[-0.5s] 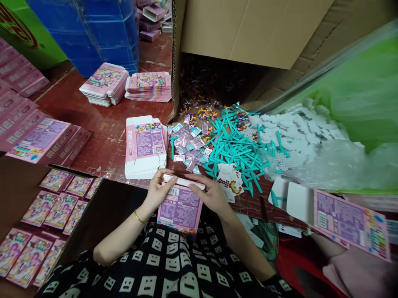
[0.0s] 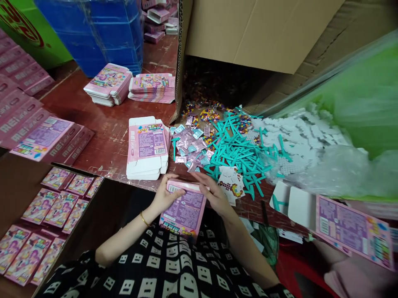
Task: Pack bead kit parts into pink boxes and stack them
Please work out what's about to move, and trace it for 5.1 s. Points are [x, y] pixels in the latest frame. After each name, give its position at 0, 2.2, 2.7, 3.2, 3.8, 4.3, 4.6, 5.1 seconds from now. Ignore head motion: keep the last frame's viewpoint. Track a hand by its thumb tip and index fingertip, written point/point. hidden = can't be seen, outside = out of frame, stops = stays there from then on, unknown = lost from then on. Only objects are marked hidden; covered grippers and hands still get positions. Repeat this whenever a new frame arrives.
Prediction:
pink bead kit box: [183, 209] [35, 133] [31, 135] hidden hidden hidden hidden hidden
pink bead kit box: [351, 229] [351, 229] [351, 229] [351, 229] [365, 221] [207, 188] [190, 184] [195, 181]
left hand: [184, 189]/[177, 176] [13, 136]/outside [53, 141]/[23, 141] unknown
right hand: [197, 186]/[190, 177] [185, 162]/[189, 153] unknown

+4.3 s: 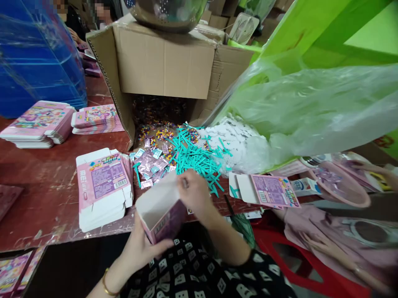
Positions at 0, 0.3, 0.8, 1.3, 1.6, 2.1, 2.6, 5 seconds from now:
pink bead kit box: [163, 211] [154, 210] [156, 206] [158, 192] [161, 181] [143, 213] stops
white pattern card: hidden [195, 184] [197, 182] [195, 129] [191, 131] [182, 141] [231, 136] [136, 179]
bag of colorful beads: hidden hidden hidden hidden [192, 136] [185, 146] [175, 156] hidden
left hand: [165, 232]/[143, 197] [148, 201]/[142, 188] [157, 174]/[152, 164] [154, 175]/[152, 166] [156, 166]/[155, 156] [184, 142]/[185, 142] [176, 158]/[175, 161] [136, 179]/[135, 176]
right hand: [184, 176]/[183, 181] [197, 197]/[194, 175] [203, 182]/[198, 174] [193, 124]/[196, 126] [187, 133]/[190, 125] [187, 138]/[183, 131] [234, 133]/[233, 131] [175, 127]/[178, 129]

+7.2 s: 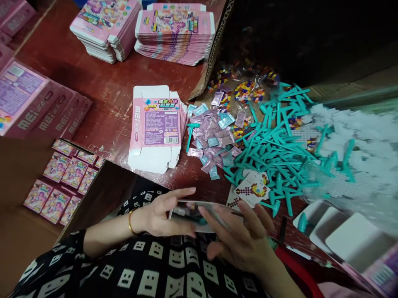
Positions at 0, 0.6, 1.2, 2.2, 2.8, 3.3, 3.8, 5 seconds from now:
pink bead kit box: [202, 217] [191, 191] [192, 208] [195, 205] [198, 207] [215, 191] outside hidden
right hand: [206, 244]/[202, 215] [208, 178]/[208, 174] [207, 186]/[202, 180] [223, 187]/[213, 179] [222, 190]/[210, 182] [249, 182]/[251, 162] [206, 178]/[204, 170] [191, 129]/[189, 106]

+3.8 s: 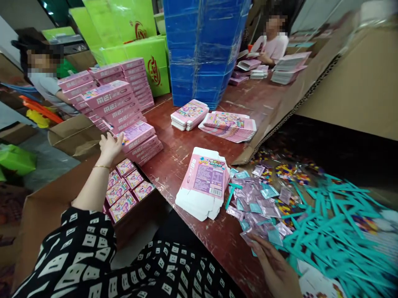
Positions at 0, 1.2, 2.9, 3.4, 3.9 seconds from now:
bag of colorful beads: hidden hidden [302, 169] [339, 176] [260, 191]
left hand: [128, 134]/[118, 134] [206, 192]/[201, 174] [310, 170]/[305, 163] [346, 180]/[317, 165] [266, 187]/[252, 178]
right hand: [253, 241]/[249, 235] [241, 188]/[242, 171] outside outside outside

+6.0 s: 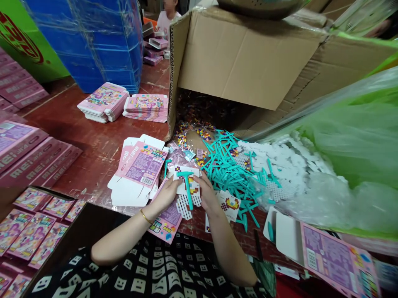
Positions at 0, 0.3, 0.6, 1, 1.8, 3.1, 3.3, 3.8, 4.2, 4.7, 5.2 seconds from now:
pink bead kit box: [167, 219] [167, 219] [171, 212] [177, 218] [174, 223] [171, 237] [172, 237] [174, 233] [6, 146] outside hidden
white pattern card: [185, 178] [186, 179] [203, 163] [205, 176] [199, 178] hidden hidden hidden hidden hidden hidden
white pegboard: [187, 201] [186, 202] [189, 174] [190, 196] [186, 196] hidden hidden hidden hidden hidden hidden
teal T-shaped tool: [187, 187] [188, 189] [201, 168] [203, 183] [199, 186] hidden hidden hidden hidden hidden hidden
left hand: [183, 178]/[186, 175] [183, 181]/[183, 177] [175, 191]/[168, 173] [180, 213]/[172, 197] [180, 216]/[173, 195] [172, 208]/[162, 198] [172, 204]/[167, 199] [177, 218]/[167, 195] [2, 157]/[17, 150] [22, 145]/outside [130, 192]/[126, 173]
right hand: [193, 174]/[193, 167] [185, 186]/[187, 175] [200, 165]/[206, 162] [207, 180]/[214, 172] [195, 185]/[205, 177] [186, 212]/[192, 200] [186, 211]/[183, 209] [190, 225]/[183, 207] [203, 194]/[200, 189] [184, 206]/[183, 203] [172, 183]/[167, 181]

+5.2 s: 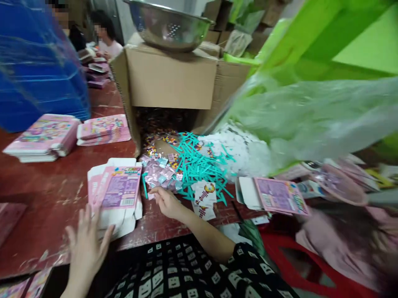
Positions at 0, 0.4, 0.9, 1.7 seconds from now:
pink bead kit box: [279, 195] [286, 197] [223, 194] [169, 215]
left hand: [114, 224]/[103, 205] [121, 226]/[115, 208] [180, 240]/[164, 206] [160, 213]/[154, 198]
right hand: [155, 193]/[150, 194] [239, 176]/[237, 171] [233, 169]/[236, 175] [155, 148]/[160, 145]

